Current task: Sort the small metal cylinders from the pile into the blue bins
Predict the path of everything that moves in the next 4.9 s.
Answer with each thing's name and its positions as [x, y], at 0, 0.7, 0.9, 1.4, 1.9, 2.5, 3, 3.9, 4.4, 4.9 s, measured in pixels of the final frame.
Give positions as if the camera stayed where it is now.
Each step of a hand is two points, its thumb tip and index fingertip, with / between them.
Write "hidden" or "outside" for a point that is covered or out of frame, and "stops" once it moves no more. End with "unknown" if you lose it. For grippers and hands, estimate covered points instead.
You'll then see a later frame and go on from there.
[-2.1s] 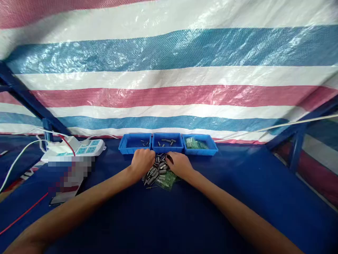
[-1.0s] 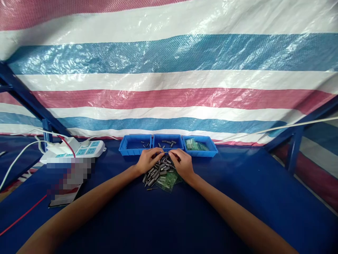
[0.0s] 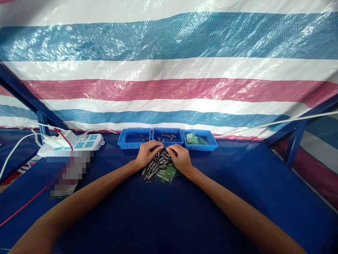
right hand: [168, 148]/[166, 151] [169, 148]/[166, 152] [168, 149]/[166, 153] [168, 151]/[165, 149] [167, 152]/[166, 151] [167, 152]/[170, 155] [168, 150]/[170, 156] [167, 151]/[170, 159] [168, 150]/[171, 159] [168, 151]/[167, 155]

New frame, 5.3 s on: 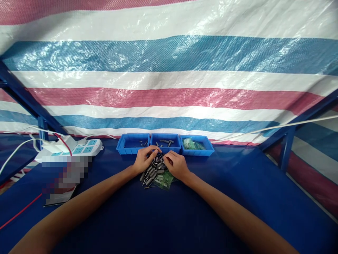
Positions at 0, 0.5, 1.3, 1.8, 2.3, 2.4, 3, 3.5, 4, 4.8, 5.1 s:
small metal cylinder: hidden hidden hidden hidden hidden hidden hidden hidden hidden [149, 131] [159, 141]
left hand: [157, 152]/[160, 151] [158, 152]/[161, 149] [158, 151]/[160, 148] [158, 150]/[160, 149] [158, 150]/[160, 148] [157, 150]/[160, 148] [160, 157]/[161, 151] [161, 156]/[161, 152] [161, 155]/[163, 153] [156, 132]/[158, 133] [164, 144]/[163, 141]
right hand: [165, 157]/[166, 162] [166, 156]/[163, 155] [179, 176]/[172, 184] unknown

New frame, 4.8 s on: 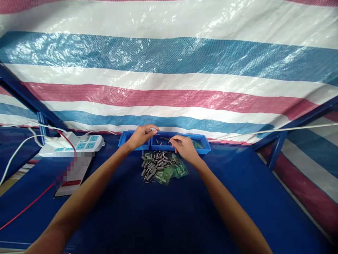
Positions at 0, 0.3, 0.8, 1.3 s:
small metal cylinder: [151, 131] [160, 141] hidden hidden
left hand: [158, 133]/[159, 132] [165, 144]/[164, 141] [163, 148]/[161, 152] [165, 149]/[164, 151]
right hand: [171, 140]/[170, 144] [165, 149]/[165, 153] [167, 149]/[168, 156] [167, 150]/[168, 158]

